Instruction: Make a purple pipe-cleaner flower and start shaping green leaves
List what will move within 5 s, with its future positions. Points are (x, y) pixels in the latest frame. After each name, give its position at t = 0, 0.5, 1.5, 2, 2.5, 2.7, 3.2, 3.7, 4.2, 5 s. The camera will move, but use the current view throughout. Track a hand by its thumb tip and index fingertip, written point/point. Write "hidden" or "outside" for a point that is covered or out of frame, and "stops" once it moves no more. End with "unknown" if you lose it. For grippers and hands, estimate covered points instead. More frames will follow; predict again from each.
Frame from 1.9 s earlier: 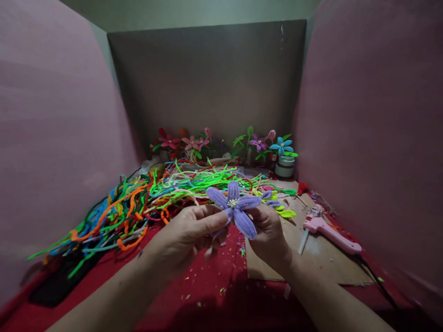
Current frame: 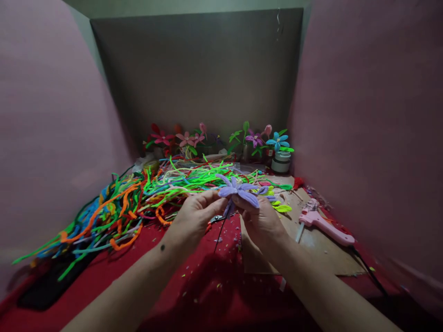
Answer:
purple pipe-cleaner flower: (236, 191) (236, 192) (209, 180) (208, 184) (208, 186) (211, 187) (215, 190) (223, 194) (230, 197) (226, 194)
small yellowish thread spool: hidden hidden (267, 228) (252, 211) (228, 207) hidden hidden hidden hidden (232, 219)
left hand: (229, 198)/(234, 197) (235, 200)/(239, 207) (214, 186)/(213, 190) (214, 191)/(214, 195) (213, 190)/(214, 194) (215, 191)/(217, 196) (217, 193)/(219, 204) (225, 199)/(224, 210) (227, 200)/(225, 215) (226, 198)/(225, 210)
right hand: (232, 196)/(232, 193) (234, 199)/(237, 201) (264, 237)/(258, 213) (243, 207)/(241, 192) (229, 209)/(221, 201) (230, 207)/(222, 209) (229, 198)/(227, 202) stops

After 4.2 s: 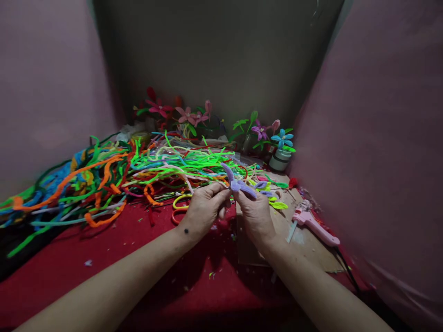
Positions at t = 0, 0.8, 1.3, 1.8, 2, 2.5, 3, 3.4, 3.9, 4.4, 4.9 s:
purple pipe-cleaner flower: (237, 185) (233, 182) (237, 180) (237, 179) (234, 178) (237, 176) (232, 180) (235, 177) stops
small yellowish thread spool: hidden (236, 209) (236, 206) (237, 206) (237, 203) (240, 197) (241, 199) (242, 200) (243, 202) (243, 202) hidden
left hand: (234, 189)/(230, 204) (233, 186)/(230, 199) (231, 194)/(233, 186) (232, 195)/(232, 195) (229, 193)/(232, 192) (237, 187)/(236, 189) (232, 191)/(226, 198) (234, 191)/(230, 202) stops

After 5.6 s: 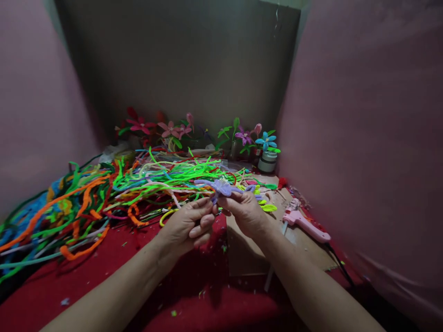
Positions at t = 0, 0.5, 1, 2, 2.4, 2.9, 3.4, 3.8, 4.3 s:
left hand: (215, 205)/(216, 211) (217, 204)/(212, 216) (215, 202)/(211, 213) (215, 199)/(212, 214) (217, 202)/(219, 213) (200, 186)/(198, 188) (203, 193)/(203, 194) (218, 207)/(213, 215) (205, 198)/(199, 199)
right hand: (220, 200)/(218, 203) (216, 200)/(212, 197) (219, 197)/(216, 197) (216, 198)/(214, 199) (218, 197)/(217, 203) (219, 202)/(213, 199) stops

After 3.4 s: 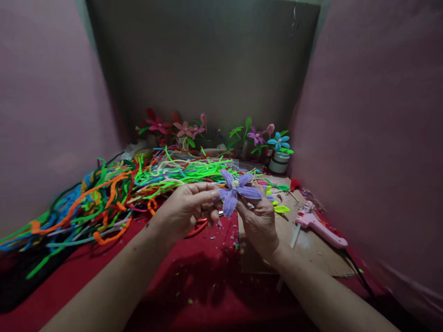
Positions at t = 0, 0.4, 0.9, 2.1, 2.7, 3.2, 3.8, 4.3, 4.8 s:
left hand: (219, 191)/(219, 191) (234, 204)/(228, 212) (221, 195)/(215, 196) (210, 172)/(213, 182) (208, 182)/(215, 196) (234, 205)/(232, 193) (231, 190)/(230, 195) (233, 191)/(233, 200) (232, 194)/(229, 208)
right hand: (233, 197)/(230, 196) (231, 195)/(226, 194) (233, 196)/(228, 195) (229, 201)/(226, 195) (230, 196)/(230, 193) (236, 184)/(233, 183) (229, 191)/(224, 185) (232, 191)/(226, 189) (229, 193)/(226, 196)

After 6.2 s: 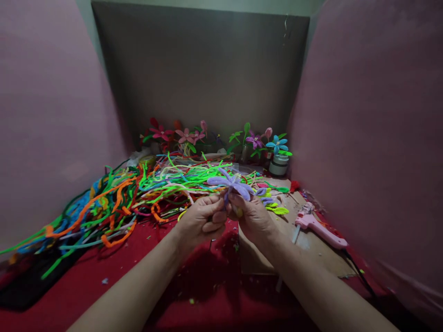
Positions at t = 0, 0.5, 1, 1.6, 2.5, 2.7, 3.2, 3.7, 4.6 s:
purple pipe-cleaner flower: (231, 184) (234, 188) (233, 190) (217, 210) (230, 191) (233, 186) (234, 188) (235, 184) (237, 183)
left hand: (227, 202)/(228, 210) (227, 205)/(227, 211) (201, 176)/(205, 175) (218, 180)/(215, 189) (216, 160)/(214, 166) (217, 184)/(224, 176) (224, 221)/(247, 206) (215, 210)/(231, 201) (232, 200)/(230, 210)
right hand: (230, 195)/(228, 194) (228, 198)/(226, 204) (229, 197)/(223, 197) (218, 219)/(209, 217) (227, 201)/(223, 199) (230, 194)/(226, 192) (232, 200)/(223, 196) (234, 191)/(231, 203) (231, 190)/(225, 191)

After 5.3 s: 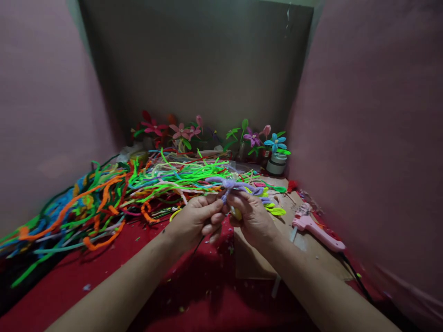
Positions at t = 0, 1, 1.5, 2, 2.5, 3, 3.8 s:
purple pipe-cleaner flower: (230, 185) (228, 186) (224, 186) (225, 190) (225, 199) (220, 208) (231, 187)
left hand: (224, 203)/(224, 213) (223, 201)/(221, 213) (219, 207)/(223, 217) (224, 210)/(226, 218) (190, 178)/(202, 199) (207, 190)/(200, 210) (205, 194)/(203, 200)
right hand: (226, 195)/(223, 203) (227, 196)/(221, 201) (223, 198)/(221, 206) (224, 201)/(220, 205) (225, 207)/(218, 203) (221, 216)/(216, 211) (228, 194)/(222, 193)

